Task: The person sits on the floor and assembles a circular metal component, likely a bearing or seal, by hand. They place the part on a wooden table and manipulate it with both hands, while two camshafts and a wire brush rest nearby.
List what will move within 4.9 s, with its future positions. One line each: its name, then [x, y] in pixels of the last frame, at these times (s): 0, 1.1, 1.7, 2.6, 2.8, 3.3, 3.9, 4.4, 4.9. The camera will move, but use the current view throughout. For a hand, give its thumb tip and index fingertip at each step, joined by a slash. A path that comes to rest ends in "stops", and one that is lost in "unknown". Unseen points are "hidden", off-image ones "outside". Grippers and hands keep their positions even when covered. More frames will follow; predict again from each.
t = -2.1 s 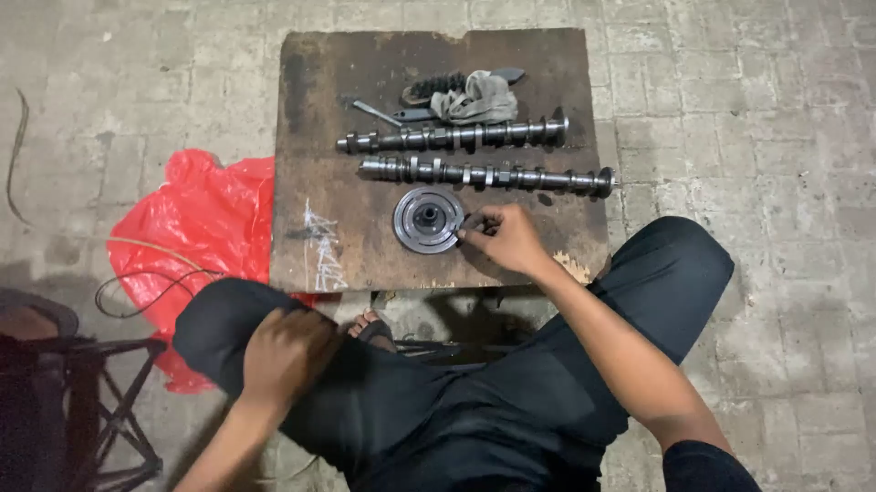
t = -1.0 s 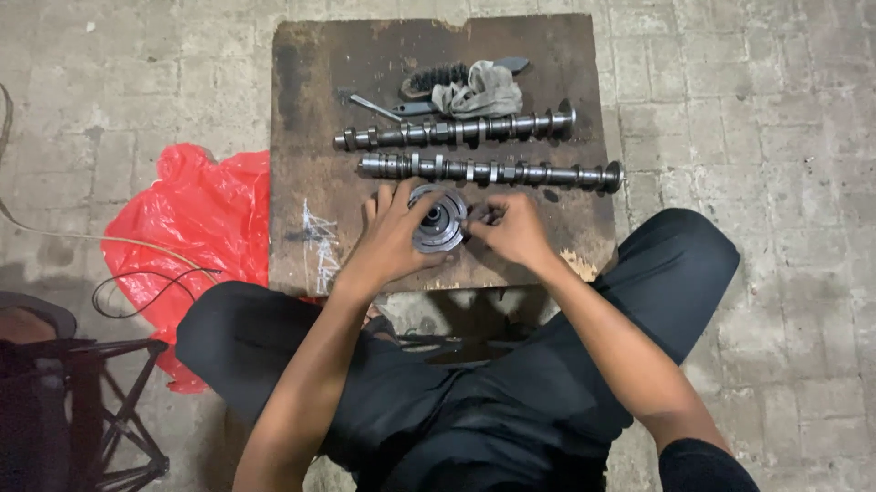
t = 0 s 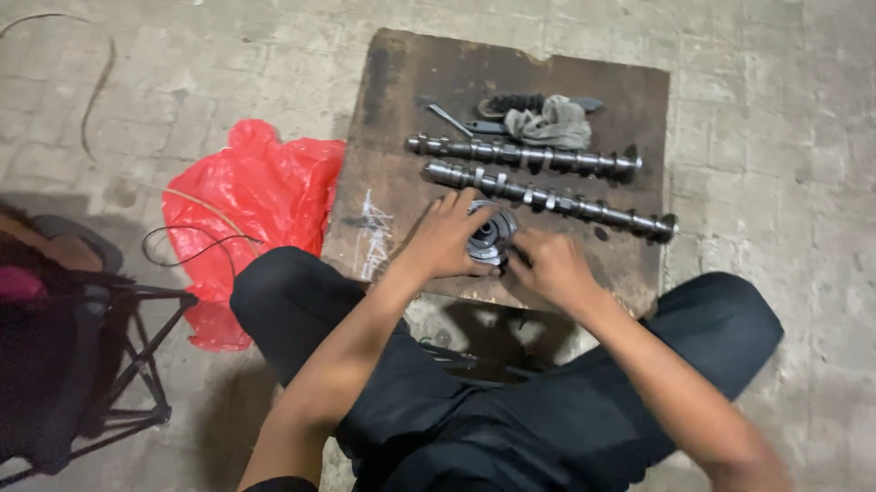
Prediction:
round metal cam gear: [486, 234] [489, 226] [492, 224] [493, 226] [498, 226] [499, 203] stops
small dark piece of sandpaper: [509, 250] [512, 247] [520, 239] [523, 240] [532, 233] [534, 230] [534, 224] [532, 224] [525, 223]
left hand: [493, 274]/[496, 211] [495, 262]/[495, 199] [501, 260]/[499, 198] [503, 261]/[500, 200] [512, 256]/[506, 210] [536, 240]/[539, 221] [527, 221]/[529, 227] [532, 218]/[520, 235] [530, 204]/[509, 235]
right hand: [512, 255]/[520, 256] [519, 249]/[518, 246] [524, 250]/[524, 246] [533, 250]/[532, 241] [541, 240]/[540, 232] [539, 243]/[545, 225] [539, 236]/[539, 226] [536, 234]/[537, 227] [527, 235]/[527, 239]

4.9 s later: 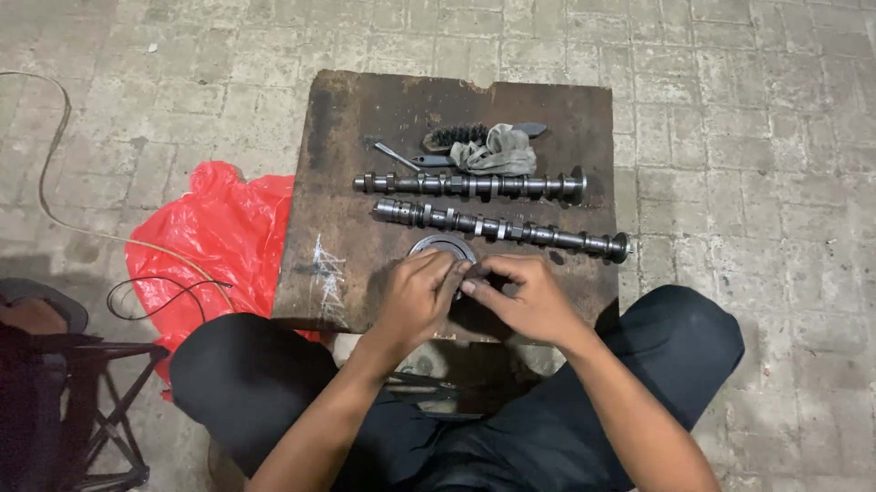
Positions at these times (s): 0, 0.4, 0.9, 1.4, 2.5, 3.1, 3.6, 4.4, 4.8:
small dark piece of sandpaper: [467, 275] [480, 264] [483, 262] [483, 275] [503, 247] [493, 250] [494, 248] [480, 259] [456, 259]
left hand: [466, 258]/[451, 289] [472, 262]/[471, 271] [472, 259]/[466, 266] [475, 269]/[463, 281] [485, 260]/[478, 261] [487, 264]/[491, 257] [487, 265]/[488, 254] [477, 268]/[471, 243] [456, 272]/[450, 242]
right hand: [472, 284]/[473, 288] [487, 274]/[481, 280] [491, 269]/[501, 291] [494, 283]/[497, 294] [513, 246]/[523, 272] [495, 244]/[502, 273] [496, 239]/[501, 269] [477, 270]/[479, 260] [555, 216]/[552, 209]

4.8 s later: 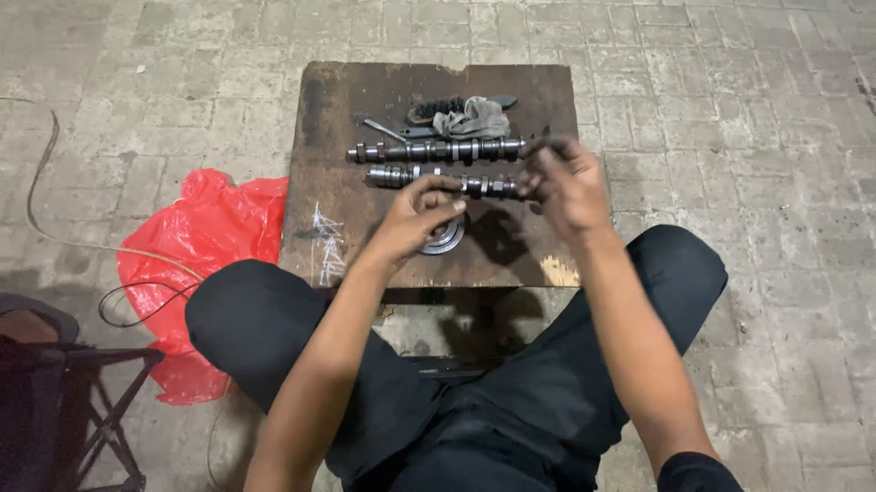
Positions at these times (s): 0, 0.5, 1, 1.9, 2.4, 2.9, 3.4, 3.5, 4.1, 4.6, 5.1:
round metal cam gear: [437, 228] [444, 220] [452, 212] [454, 211] [455, 206] stops
small dark piece of sandpaper: [460, 198] [469, 227] [476, 224] hidden hidden hidden hidden hidden hidden hidden hidden
left hand: [461, 205]/[453, 188] [453, 258]/[438, 210] [463, 245]/[452, 195] [465, 243]/[451, 192] [462, 240]/[451, 191] [458, 239]/[451, 190] stops
right hand: [542, 148]/[539, 145] [475, 231]/[475, 223] [476, 230]/[485, 228] [477, 240]/[483, 247] [482, 228]/[487, 242] [473, 237]/[470, 238] [480, 235]/[481, 237] [479, 232]/[481, 235] [470, 242]/[473, 244] [474, 236]/[477, 233] [485, 223]/[487, 222]

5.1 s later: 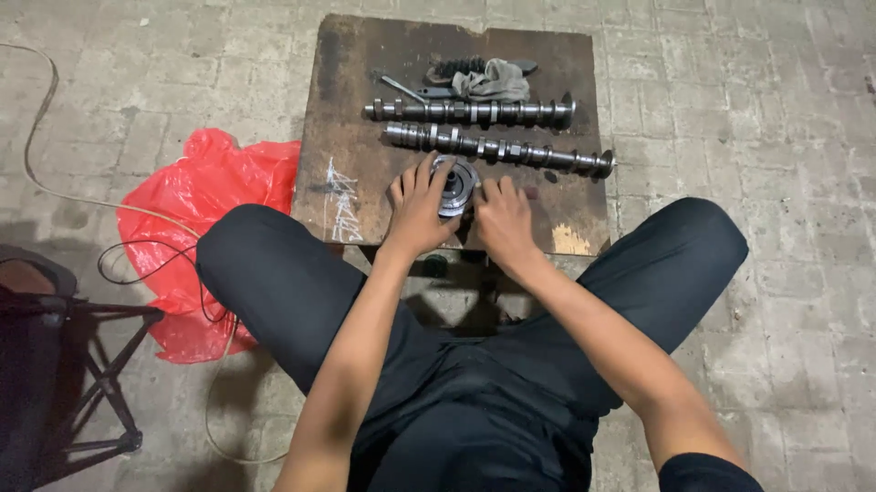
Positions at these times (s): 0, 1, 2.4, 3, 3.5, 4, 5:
left hand: [456, 216]/[451, 160] [446, 218]/[452, 159] [458, 217]/[450, 165] [453, 220]/[448, 167] [456, 220]/[445, 168] [452, 223]/[445, 177] [449, 221]/[450, 164]

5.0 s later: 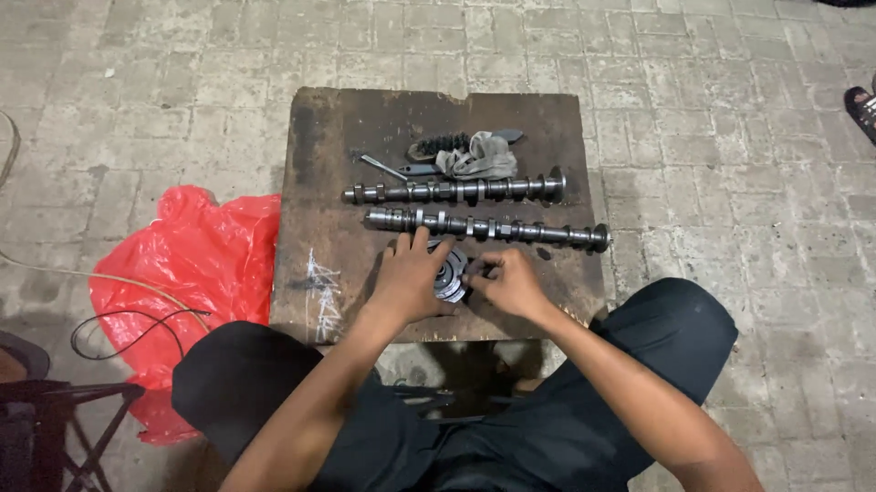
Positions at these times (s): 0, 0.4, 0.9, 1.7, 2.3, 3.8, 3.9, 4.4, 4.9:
left hand: [450, 308]/[448, 242] [455, 310]/[446, 242] [445, 308]/[449, 246] [448, 312]/[451, 247] [446, 303]/[450, 248] [450, 319]/[459, 258] [453, 317]/[461, 256] [451, 317]/[467, 254] [469, 318]/[466, 259]
right hand: [473, 283]/[471, 278] [468, 286]/[474, 284] [474, 277]/[477, 277] [480, 286]/[480, 286] [481, 288]/[483, 288] [490, 288]/[492, 291] [489, 282]/[493, 286] stops

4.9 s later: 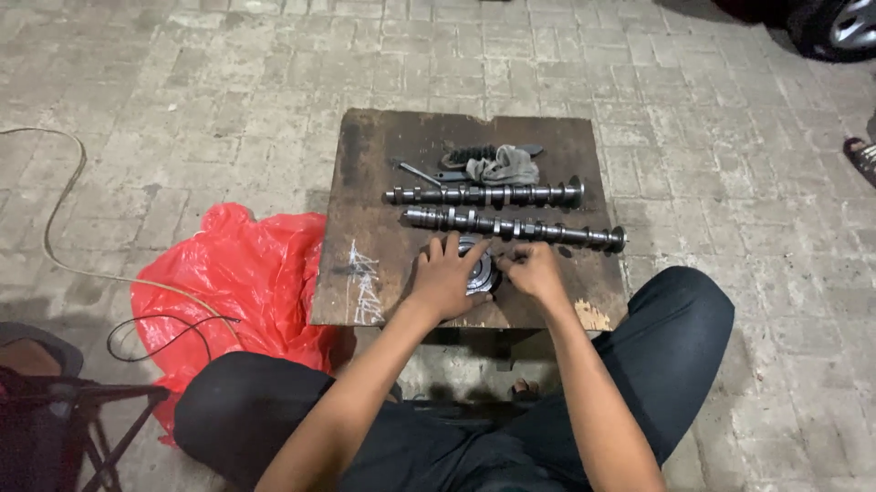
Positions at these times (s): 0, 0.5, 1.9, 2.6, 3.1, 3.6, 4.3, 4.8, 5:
small dark piece of sandpaper: [498, 261] [497, 265] [501, 281] [497, 295] [502, 286] [497, 291] [510, 276] [507, 278] [502, 287]
left hand: [487, 295]/[484, 242] [485, 297]/[482, 251] [475, 296]/[486, 251] [471, 300]/[488, 251] [481, 303]/[487, 252] [479, 299]/[487, 244] [479, 300]/[484, 256] stops
right hand: [504, 264]/[508, 270] [507, 264]/[508, 271] [507, 282]/[506, 282] [502, 296]/[504, 297] [510, 283]/[509, 285] [505, 291]/[510, 294] [514, 279]/[513, 278] [512, 280]/[511, 281] [503, 295]/[502, 294]

